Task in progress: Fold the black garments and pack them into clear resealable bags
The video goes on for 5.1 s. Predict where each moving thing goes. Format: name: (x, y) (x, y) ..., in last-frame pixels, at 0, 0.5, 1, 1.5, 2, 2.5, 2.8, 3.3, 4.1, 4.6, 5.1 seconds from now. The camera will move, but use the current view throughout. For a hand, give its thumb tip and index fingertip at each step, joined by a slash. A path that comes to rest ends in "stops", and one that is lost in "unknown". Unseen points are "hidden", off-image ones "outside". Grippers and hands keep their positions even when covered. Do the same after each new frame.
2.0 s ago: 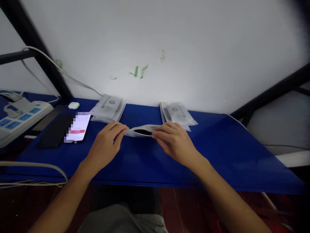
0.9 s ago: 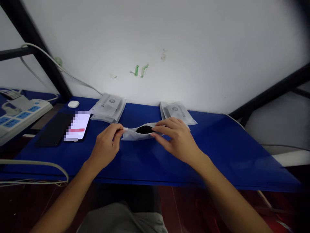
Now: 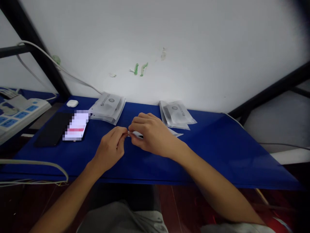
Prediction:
frosted Rockbros zip bag: (140, 135) (139, 133) (138, 133) (142, 132) (140, 134) (137, 139) (137, 139) (137, 139) (138, 140) (144, 145) (144, 147)
left hand: (124, 133)/(129, 135) (121, 133)/(124, 132) (126, 133)/(130, 134) (120, 135)/(124, 135) (114, 140)/(118, 140) (135, 147)/(132, 130) (134, 149)/(131, 132) (133, 148)/(130, 132) (130, 147)/(128, 139) (130, 139)/(125, 130) (130, 145)/(127, 142)
right hand: (131, 134)/(130, 136) (143, 131)/(143, 136) (142, 134)/(139, 136) (156, 137)/(152, 137) (165, 141)/(161, 140) (139, 148)/(139, 131) (140, 148)/(140, 132) (141, 147)/(140, 132) (145, 135)/(146, 127) (153, 139)/(155, 140) (155, 145)/(156, 145)

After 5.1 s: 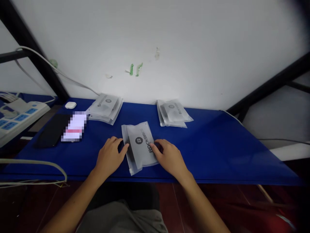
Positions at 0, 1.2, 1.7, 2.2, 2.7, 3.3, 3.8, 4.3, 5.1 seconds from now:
frosted Rockbros zip bag: (140, 146) (141, 147) (155, 137) (180, 111) (178, 105) stops
left hand: (127, 144)/(124, 141) (123, 126)/(125, 127) (136, 113)/(138, 116) (159, 90)/(160, 92) (163, 89)/(165, 89) (163, 93)/(164, 92) (157, 99)/(157, 96) (138, 129)/(138, 123) (131, 140)/(131, 132)
right hand: (152, 144)/(153, 143) (162, 157)/(161, 165) (176, 151)/(177, 161) (204, 118)/(203, 128) (195, 111)/(193, 119) (196, 113)/(195, 120) (197, 111)/(198, 107) (147, 132)/(146, 124) (143, 139)/(143, 130)

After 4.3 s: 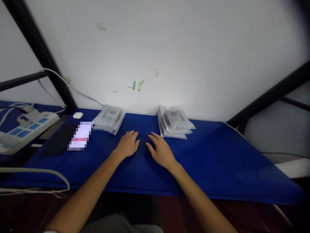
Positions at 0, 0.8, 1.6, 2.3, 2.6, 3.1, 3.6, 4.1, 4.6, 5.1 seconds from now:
frosted Rockbros zip bag: (108, 116) (108, 116) (109, 116) (110, 118) (125, 133) (142, 149) (135, 145) (134, 142) (136, 142) (136, 141)
left hand: (139, 139)/(140, 133) (132, 150)/(132, 142) (118, 130)/(120, 126) (119, 130)/(122, 130) (135, 151)/(137, 153) (137, 160)/(135, 148) (127, 153)/(126, 141) (134, 157)/(129, 141) (136, 158)/(138, 146) (135, 154)/(139, 145)
right hand: (148, 143)/(147, 135) (144, 149)/(144, 140) (144, 149)/(144, 140) (144, 149)/(143, 141) (151, 143)/(149, 137) (153, 141)/(150, 140) (152, 142)/(148, 140) (150, 144)/(151, 145) (151, 155)/(152, 157) (157, 154)/(154, 154)

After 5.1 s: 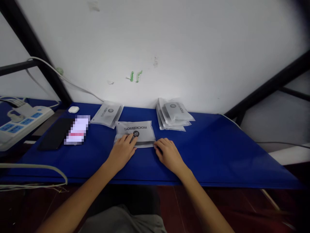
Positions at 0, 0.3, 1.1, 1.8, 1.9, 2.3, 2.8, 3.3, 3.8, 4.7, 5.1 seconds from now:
frosted Rockbros zip bag: (135, 134) (135, 133) (133, 131) (132, 130) (132, 130) (133, 131) (134, 133) (136, 135) (139, 136) (140, 140) (141, 144)
left hand: (135, 147)/(138, 138) (136, 147)/(139, 139) (144, 141)/(144, 142) (142, 141)/(141, 143) (141, 141)/(141, 142) (140, 142)/(140, 143) (126, 142)/(128, 143) (125, 144)/(126, 145) (118, 145)/(120, 146) (129, 133)/(125, 129) (125, 138)/(124, 142)
right hand: (156, 146)/(153, 146) (154, 145)/(153, 147) (157, 142)/(152, 142) (156, 142)/(152, 142) (155, 142)/(151, 142) (156, 143)/(152, 143) (157, 143)/(153, 145) (160, 144)/(157, 146) (163, 145)/(160, 147) (159, 144)/(158, 145) (155, 148)/(151, 148)

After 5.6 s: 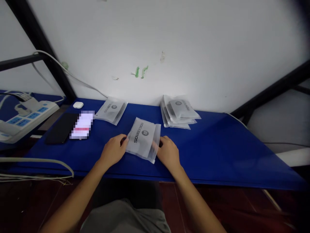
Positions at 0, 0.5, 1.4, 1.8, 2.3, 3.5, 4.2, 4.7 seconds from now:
frosted Rockbros zip bag: (143, 138) (144, 138) (143, 141) (128, 131) (109, 119) (111, 122) stops
black fabric garment: (159, 142) (160, 139) (158, 143) (151, 148) (150, 146) (152, 142) (145, 136) (135, 144)
left hand: (127, 139)/(128, 139) (130, 140)/(131, 138) (127, 134)/(127, 137) (109, 122)/(110, 123) (109, 121)/(102, 112) (150, 152)/(152, 142) (153, 140)/(155, 139) (124, 146)/(124, 133)
right hand: (152, 139)/(156, 146) (153, 137)/(155, 141) (161, 143)/(162, 147) (165, 144)/(165, 147) (165, 143)/(164, 146) (163, 137)/(159, 140) (169, 136)/(164, 137) (147, 149)/(146, 145)

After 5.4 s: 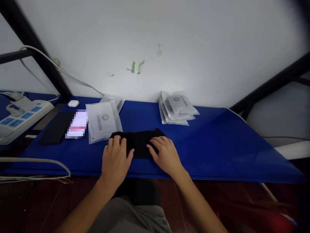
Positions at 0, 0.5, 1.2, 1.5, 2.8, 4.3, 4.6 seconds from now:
black fabric garment: (138, 144) (140, 144) (136, 143) (134, 138) (137, 133) (132, 139) (133, 139)
left hand: (130, 147)/(126, 142) (129, 148)/(129, 148) (122, 138)/(122, 130) (121, 133)/(120, 125) (110, 126)/(113, 125) (116, 142)/(117, 141) (118, 142)/(116, 140)
right hand: (149, 144)/(148, 142) (153, 143)/(153, 144) (153, 141)/(153, 141) (153, 136)/(152, 132) (167, 129)/(162, 130) (141, 143)/(143, 135) (147, 144)/(145, 139)

